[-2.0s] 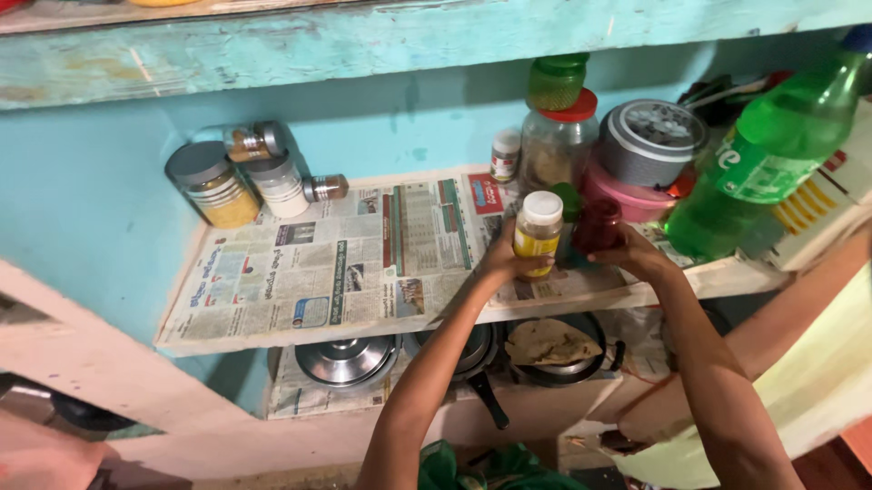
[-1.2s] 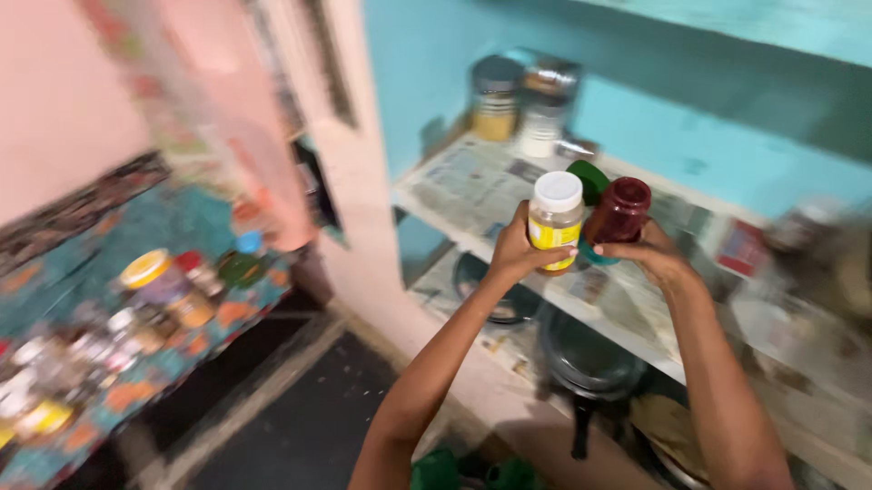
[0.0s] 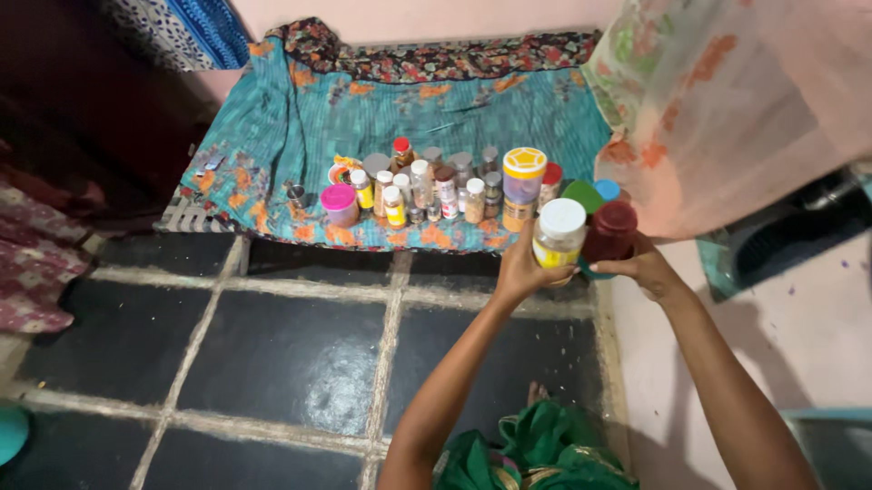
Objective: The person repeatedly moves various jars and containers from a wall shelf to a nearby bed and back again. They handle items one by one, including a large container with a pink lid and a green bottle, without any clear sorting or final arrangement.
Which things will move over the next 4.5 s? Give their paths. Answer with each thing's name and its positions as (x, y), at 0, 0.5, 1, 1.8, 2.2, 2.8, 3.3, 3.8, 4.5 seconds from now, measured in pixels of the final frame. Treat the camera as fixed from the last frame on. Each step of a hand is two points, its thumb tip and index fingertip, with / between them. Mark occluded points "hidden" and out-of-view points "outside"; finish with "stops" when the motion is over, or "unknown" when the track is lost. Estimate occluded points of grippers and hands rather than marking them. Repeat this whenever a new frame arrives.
white-lidded jar with yellow label: (559, 237) (533, 140) (509, 92) (483, 132) (482, 158) (481, 179) (469, 132) stops
dark red jar: (609, 234) (574, 140) (546, 94) (510, 135) (502, 161) (504, 186) (497, 156) hidden hidden
small container with green lid: (583, 199) (553, 111) (527, 70) (493, 116) (488, 143) (490, 165) (483, 127) stops
left hand: (576, 269)/(549, 220) (546, 164)/(522, 128) (522, 107)/(502, 89) (487, 142)/(480, 131) (483, 171)/(478, 153) (482, 189)/(475, 169) (474, 138)/(461, 120) (495, 78)/(481, 59) (551, 56)/(545, 20)
right hand: (596, 271)/(594, 233) (566, 170)/(564, 144) (543, 119)/(539, 101) (508, 146)/(506, 131) (498, 171)/(501, 151) (504, 191)/(500, 174) (505, 152)/(507, 130) (499, 82)/(503, 49) (562, 61)/(580, 19)

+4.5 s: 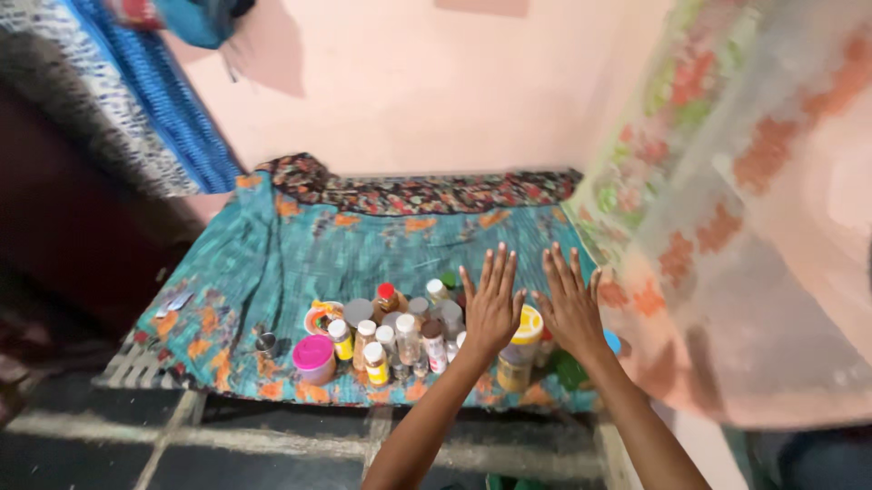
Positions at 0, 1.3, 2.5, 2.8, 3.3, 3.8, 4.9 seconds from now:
left hand: (523, 289)/(512, 252) outside unknown
right hand: (534, 290)/(549, 250) outside unknown

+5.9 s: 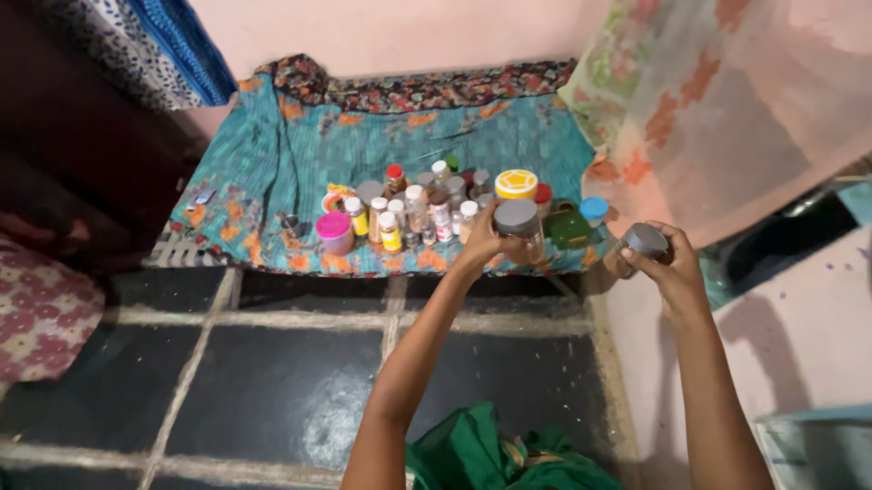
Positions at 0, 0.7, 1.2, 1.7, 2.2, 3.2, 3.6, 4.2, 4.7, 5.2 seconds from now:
small grey-lidded jar of golden spice: (518, 229) (456, 211) (455, 233) (464, 253) (464, 234) hidden hidden hidden hidden hidden
tiny grey-lidded jar of brown spice: (636, 249) (530, 190) (481, 204) (477, 207) (481, 201) hidden hidden hidden hidden hidden
left hand: (522, 245)/(512, 202) (466, 218)/(447, 201) (467, 238)/(446, 229) (466, 263)/(449, 251) (466, 243)/(449, 230) (578, 175)/(567, 144) (744, 252)/(752, 212) outside outside unknown
right hand: (628, 253)/(647, 226) (523, 196)/(532, 175) (479, 211)/(481, 190) (476, 217)/(475, 194) (481, 214)/(483, 183) (587, 184)/(606, 152) (762, 261)/(811, 235) outside outside unknown

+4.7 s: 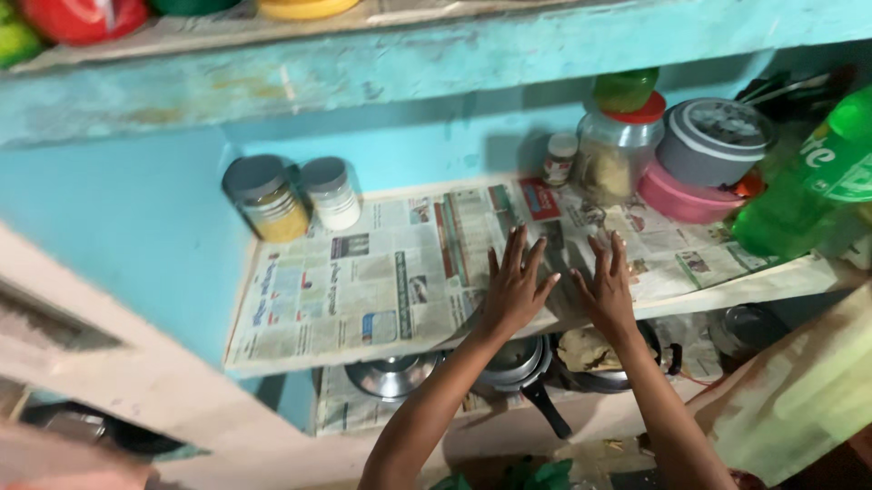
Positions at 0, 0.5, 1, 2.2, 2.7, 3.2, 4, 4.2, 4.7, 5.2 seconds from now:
translucent green jar: (623, 91) (624, 97) (626, 102) (456, 227) (459, 233) (460, 229) (456, 227) (452, 228) stops
left hand: (557, 276)/(541, 237) (586, 199)/(565, 155) (641, 108)/(619, 79) (461, 250)/(431, 206) (470, 258)/(437, 209) (471, 245)/(440, 212) (467, 251)/(442, 207) (466, 253)/(440, 211) stops
right hand: (571, 273)/(592, 237) (595, 223)/(623, 188) (641, 180)/(679, 136) (499, 219)/(499, 178) (475, 240)/(459, 211) (460, 202)/(472, 197) (460, 202)/(470, 196) (469, 217)/(467, 194) (464, 225)/(474, 210) (451, 228)/(457, 204)

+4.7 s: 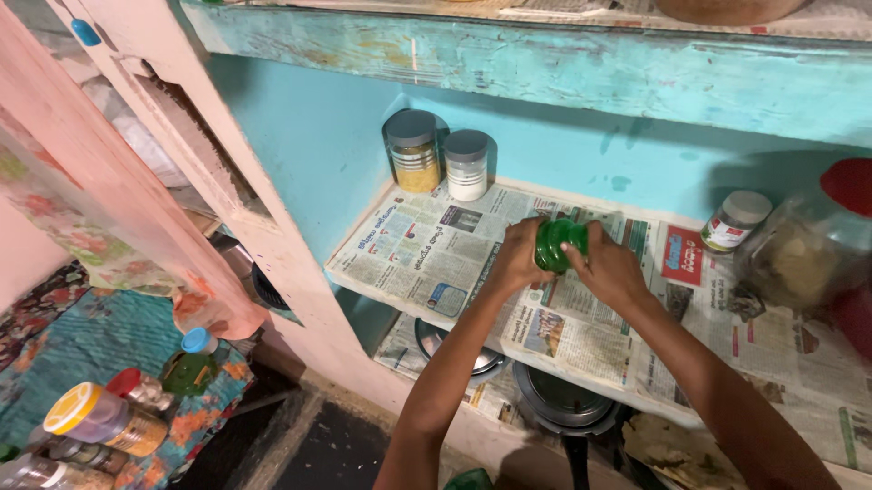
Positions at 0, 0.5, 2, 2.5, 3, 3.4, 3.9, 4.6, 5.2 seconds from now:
translucent green jar: (546, 248) (543, 246) (465, 289) (447, 279) (429, 270) (426, 290) (417, 287) (404, 243) (394, 249)
translucent green lid: (565, 242) (554, 240) (481, 286) (464, 270) (488, 241) (491, 261) (501, 254) (519, 244) (395, 275)
left hand: (556, 276)/(548, 221) (554, 275)/(543, 219) (472, 314)/(457, 257) (452, 304)/(441, 248) (436, 303)/(422, 242) (435, 318)/(422, 260) (436, 319)/(410, 258) (435, 252)/(373, 218) (421, 293)/(383, 254)
right hand: (564, 246)/(587, 235) (550, 243)/(568, 222) (489, 310)/(487, 273) (464, 281)/(475, 254) (493, 265)/(497, 238) (495, 287)/(501, 246) (503, 277)/(516, 239) (526, 264)/(533, 230) (470, 248)/(474, 230)

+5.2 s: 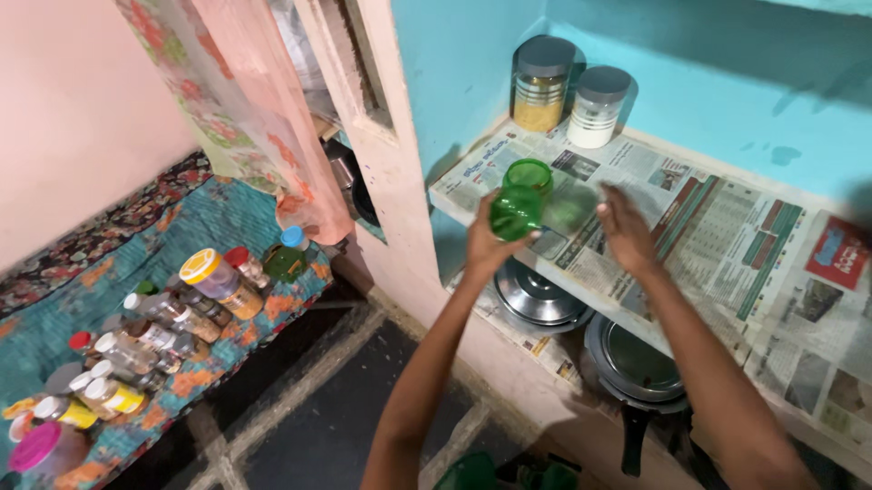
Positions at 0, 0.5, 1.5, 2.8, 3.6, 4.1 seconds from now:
translucent green jar: (527, 181) (527, 181) (525, 177) (398, 185) (420, 173) (549, 180)
translucent green lid: (515, 214) (439, 209) (532, 211) (415, 217) (435, 211) (567, 219)
left hand: (541, 237)/(505, 191) (464, 226)/(420, 189) (528, 239)/(534, 186) (419, 237)/(403, 187) (439, 230)/(425, 175) (565, 241)/(563, 181)
right hand: (602, 201)/(605, 183) (454, 327)/(450, 311) (629, 212)/(657, 188) (506, 186)/(522, 158) (481, 231)/(475, 228) (597, 204)/(559, 209)

